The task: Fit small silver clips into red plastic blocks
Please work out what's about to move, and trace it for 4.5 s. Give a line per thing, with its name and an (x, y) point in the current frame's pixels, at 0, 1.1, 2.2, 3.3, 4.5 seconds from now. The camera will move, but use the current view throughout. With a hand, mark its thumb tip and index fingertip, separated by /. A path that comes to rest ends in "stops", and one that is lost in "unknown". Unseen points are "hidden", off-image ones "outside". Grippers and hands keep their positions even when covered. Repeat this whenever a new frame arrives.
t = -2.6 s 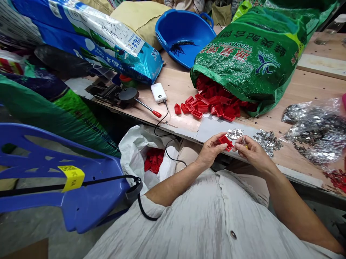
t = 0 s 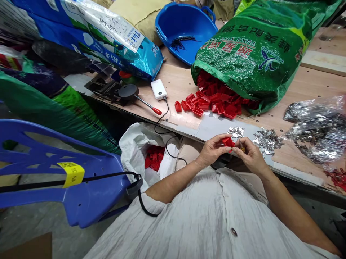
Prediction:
red plastic block: (229, 142) (219, 138) (221, 144) (163, 140) hidden
small yellow-handled screwdriver: (238, 143) (225, 144) hidden hidden hidden
left hand: (233, 150)/(232, 137) (222, 144)/(225, 136) (221, 138)/(221, 142) (171, 140)/(167, 136) (221, 117)/(223, 110)
right hand: (233, 149)/(235, 147) (229, 145)/(224, 144) (229, 151)/(223, 140) (266, 139)/(264, 136) (261, 136)/(259, 136)

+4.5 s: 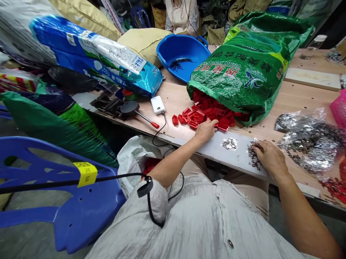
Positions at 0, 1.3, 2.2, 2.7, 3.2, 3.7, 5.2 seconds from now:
red plastic block: hidden (212, 124) (224, 153) (223, 154) (223, 154) (223, 155) (222, 170)
small yellow-handled screwdriver: hidden hidden hidden hidden hidden (244, 151) (234, 166)
left hand: (216, 129)/(217, 122) (214, 127)/(214, 127) (226, 156)/(228, 150) (226, 158)/(226, 152) (225, 157)/(225, 151) (225, 159)/(226, 153) (224, 179)/(220, 167)
right hand: (254, 147)/(253, 147) (255, 146)/(254, 143) (234, 155)/(232, 154) (233, 156)/(228, 155) (235, 154)/(231, 153) (236, 154)/(233, 152) (227, 172)/(226, 167)

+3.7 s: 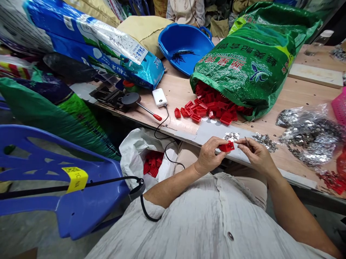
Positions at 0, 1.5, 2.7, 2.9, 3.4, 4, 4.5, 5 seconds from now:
red plastic block: (227, 147) (224, 161) (219, 148) (219, 147) (220, 146) (222, 144) (223, 145) (218, 144)
small yellow-handled screwdriver: (247, 143) (236, 158) hidden hidden hidden hidden hidden (231, 146)
left hand: (228, 150)/(229, 144) (226, 170)/(223, 158) (224, 153)/(218, 144) (224, 153)/(219, 143) (225, 151)/(219, 142) (224, 148)/(225, 136) (225, 150)/(226, 138) (223, 151)/(223, 142)
right hand: (239, 146)/(235, 144) (229, 163)/(228, 159) (238, 140)/(240, 141) (238, 140)/(239, 140) (242, 140)/(241, 137) (231, 148)/(227, 150) (230, 152)/(228, 149) (233, 149)/(227, 143)

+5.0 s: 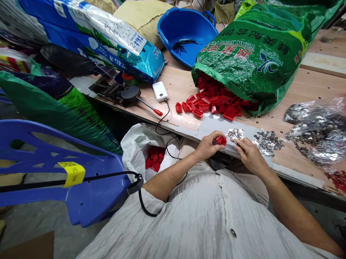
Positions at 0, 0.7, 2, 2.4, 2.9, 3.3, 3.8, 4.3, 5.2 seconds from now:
red plastic block: (221, 140) (226, 145) (220, 140) (218, 142) (222, 144) (224, 145) (205, 143) hidden hidden
small yellow-handled screwdriver: (234, 143) (238, 143) (225, 146) (233, 142) hidden hidden hidden hidden hidden
left hand: (226, 148)/(226, 138) (231, 153)/(229, 142) (223, 146)/(227, 139) (223, 149)/(224, 141) (221, 139)/(217, 143) (222, 139)/(224, 142) (205, 139)/(202, 142) (158, 152)/(154, 145) (227, 120)/(228, 119)
right hand: (236, 146)/(230, 140) (231, 147)/(235, 146) (227, 147)/(223, 148) (235, 147)/(230, 143) (229, 150)/(223, 140) (232, 146)/(225, 143) (239, 144)/(235, 141) (260, 138)/(258, 138) (258, 138)/(258, 137)

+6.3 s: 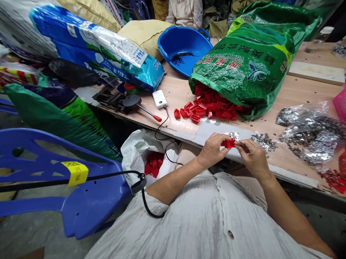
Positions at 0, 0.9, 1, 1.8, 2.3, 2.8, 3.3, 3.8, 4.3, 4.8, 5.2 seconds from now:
red plastic block: (229, 143) (230, 149) (229, 151) (228, 153) (226, 158) (216, 146) (215, 144) (216, 144) (220, 147) stops
small yellow-handled screwdriver: hidden (244, 146) (244, 148) (242, 151) (238, 156) hidden hidden hidden (236, 144) stops
left hand: (229, 146)/(231, 141) (233, 153)/(234, 147) (233, 155)/(234, 149) (232, 159)/(231, 151) (227, 165)/(224, 155) (216, 149)/(211, 141) (214, 147)/(212, 138) (217, 148)/(214, 139) (225, 151)/(222, 144) stops
right hand: (237, 145)/(234, 145) (235, 148)/(238, 148) (234, 150)/(238, 149) (233, 153)/(235, 152) (232, 160)/(231, 156) (242, 141)/(241, 141) (240, 140)/(239, 140) (241, 139)/(239, 139) (226, 144)/(227, 144) stops

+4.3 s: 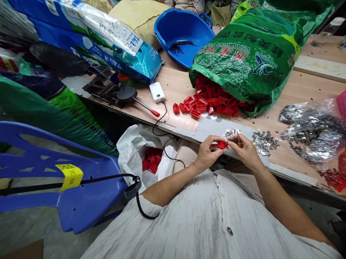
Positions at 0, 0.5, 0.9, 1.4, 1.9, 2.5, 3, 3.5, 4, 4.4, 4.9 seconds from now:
small yellow-handled screwdriver: (239, 142) (237, 144) (237, 144) (238, 145) (231, 142) (226, 147) (225, 147) (224, 147) hidden hidden hidden
left hand: (228, 150)/(224, 142) (228, 150)/(226, 143) (227, 150)/(224, 141) (227, 150)/(223, 142) (222, 146)/(225, 141) (221, 148)/(226, 140) (221, 147)/(226, 140) (222, 148)/(224, 141) (219, 139)/(216, 144) (219, 138)/(222, 142) (217, 139)/(216, 144)
right hand: (228, 142)/(229, 141) (227, 144)/(226, 143) (229, 143)/(226, 142) (229, 144)/(226, 142) (233, 144)/(227, 139) (229, 149)/(225, 148) (228, 148)/(225, 148) (228, 147)/(224, 147) (228, 150)/(222, 139) (229, 148)/(223, 143) (230, 146)/(228, 148)

